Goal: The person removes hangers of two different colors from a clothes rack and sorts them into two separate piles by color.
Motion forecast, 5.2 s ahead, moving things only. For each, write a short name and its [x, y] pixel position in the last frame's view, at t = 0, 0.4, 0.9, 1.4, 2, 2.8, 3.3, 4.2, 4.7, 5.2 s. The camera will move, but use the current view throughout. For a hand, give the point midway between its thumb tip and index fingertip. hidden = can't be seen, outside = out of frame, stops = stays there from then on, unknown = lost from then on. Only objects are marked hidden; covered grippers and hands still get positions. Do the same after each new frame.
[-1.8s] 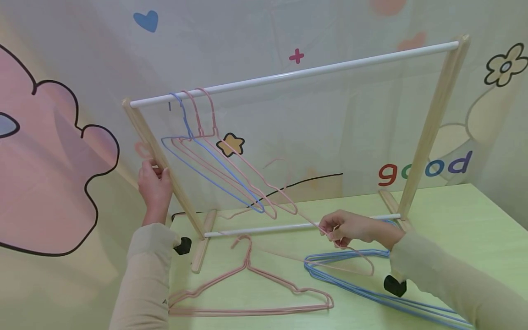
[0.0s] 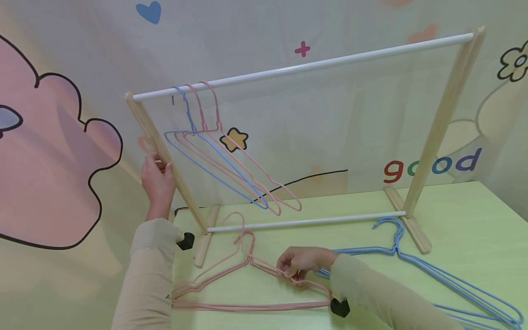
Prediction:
pink wire hanger: [233, 158] [233, 158] [233, 158] [233, 158] [233, 158] [233, 158] [233, 158] [240, 146] [265, 143] [284, 160]
right hand: [286, 269] [287, 272] [288, 266] [290, 233] [289, 201] [279, 175] [263, 168] [278, 164] [307, 165] [328, 178]

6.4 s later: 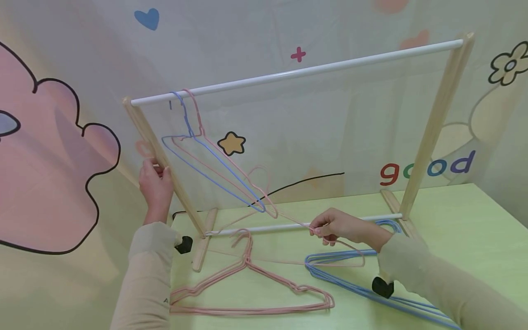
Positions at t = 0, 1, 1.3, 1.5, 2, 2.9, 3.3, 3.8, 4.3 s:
pink wire hanger: [272, 236] [245, 263] [241, 270] [241, 275] [245, 281] stops
right hand: [311, 229] [285, 257] [280, 263] [279, 266] [283, 274] [282, 250] [280, 234] [276, 210] [269, 186]

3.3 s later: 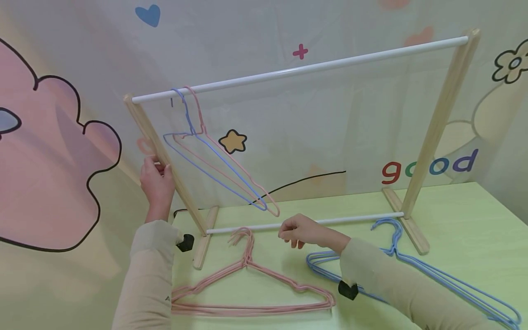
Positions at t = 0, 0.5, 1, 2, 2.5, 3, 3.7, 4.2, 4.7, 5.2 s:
pink wire hanger: [218, 161] [218, 161] [218, 161] [218, 162] [222, 147] [245, 140] [281, 143] [292, 163] [288, 192] [277, 221]
right hand: [282, 232] [277, 208] [271, 185] [246, 171] [252, 166] [280, 163] [319, 168] [330, 183] [329, 202] [320, 224]

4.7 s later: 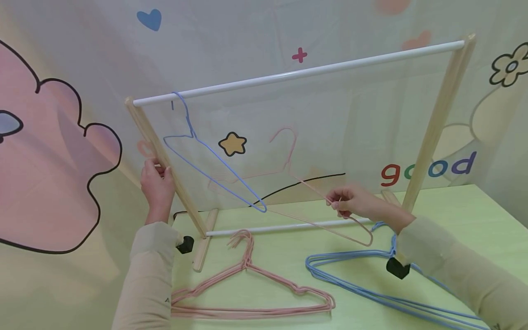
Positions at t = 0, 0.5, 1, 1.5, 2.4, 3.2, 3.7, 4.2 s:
pink wire hanger: [288, 193] [277, 223] [259, 249] [245, 262] [246, 279] stops
right hand: [328, 204] [319, 225] [303, 244] [289, 258] [283, 272] [282, 258] [275, 224] [270, 198]

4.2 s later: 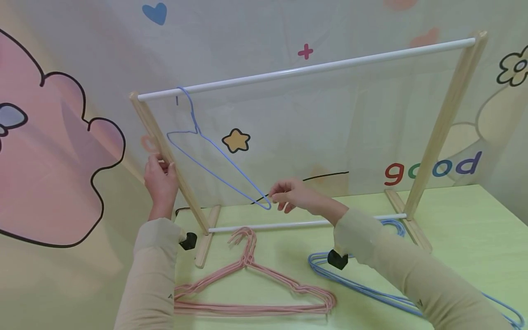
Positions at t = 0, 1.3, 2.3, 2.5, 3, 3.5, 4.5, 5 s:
blue wire hanger: [210, 159] [211, 148] [265, 150] [274, 160] [302, 188] [330, 209] [370, 241] [382, 254]
right hand: [273, 196] [259, 181] [332, 181] [342, 188] [370, 210] [397, 230] [437, 263] [453, 275]

